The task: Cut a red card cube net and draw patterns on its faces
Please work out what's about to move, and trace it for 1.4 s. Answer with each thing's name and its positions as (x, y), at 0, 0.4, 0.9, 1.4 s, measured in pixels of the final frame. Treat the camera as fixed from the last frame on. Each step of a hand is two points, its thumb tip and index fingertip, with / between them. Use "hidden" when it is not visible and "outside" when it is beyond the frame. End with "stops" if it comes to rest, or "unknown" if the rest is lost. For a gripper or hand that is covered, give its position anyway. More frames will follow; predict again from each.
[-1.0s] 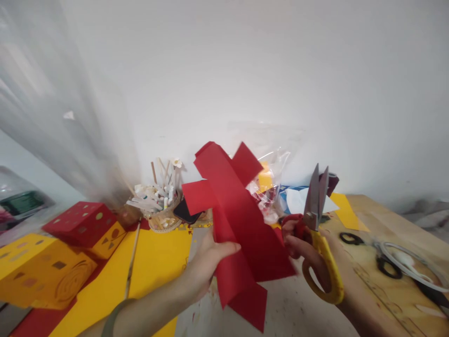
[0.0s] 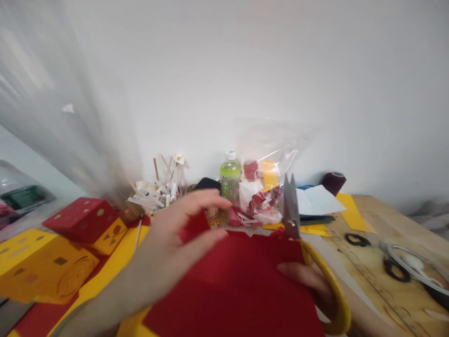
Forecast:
red card cube net: (232, 281) (217, 290) (202, 284) (200, 285)
yellow-handled scissors: (298, 242) (283, 250) (269, 258) (268, 260)
left hand: (224, 220)/(227, 202) (241, 237)/(238, 257) (232, 230)/(230, 243) (231, 234)/(230, 246)
right hand: (276, 256)/(272, 261) (271, 259)/(266, 269) (260, 283)/(258, 279) (262, 280)/(259, 282)

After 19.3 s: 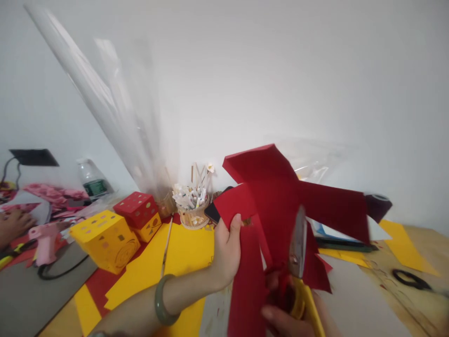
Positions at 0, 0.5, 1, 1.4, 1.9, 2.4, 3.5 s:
red card cube net: (277, 201) (248, 198) (265, 204) (253, 233) (274, 299) (253, 266) (249, 262)
yellow-handled scissors: (297, 276) (334, 274) (381, 271) (401, 261) (361, 232) (313, 254) (306, 256)
long red card offcut: (248, 290) (292, 305) (353, 325) stops
left hand: (236, 212)/(240, 211) (219, 191)/(221, 213) (226, 206)/(235, 231) outside/(308, 316) (292, 269)/(286, 256) (256, 227)/(258, 226) (250, 229)/(247, 234)

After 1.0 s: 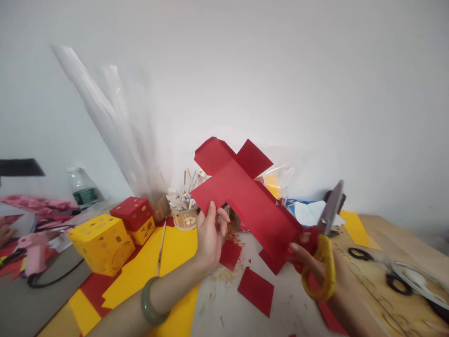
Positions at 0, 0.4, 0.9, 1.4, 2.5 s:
red card cube net: (246, 197) (237, 221) (253, 267) (238, 246) (235, 244)
yellow-handled scissors: (324, 238) (333, 227) (312, 212) (284, 234) (279, 237)
left hand: (215, 199)/(223, 219) (284, 297)/(279, 278) (265, 242)/(262, 235) (240, 217)/(242, 216) (236, 219)/(233, 223)
right hand: (288, 240)/(299, 243) (296, 228)/(307, 230) (286, 219)/(293, 224) (279, 237)/(280, 257) (273, 240)/(285, 263)

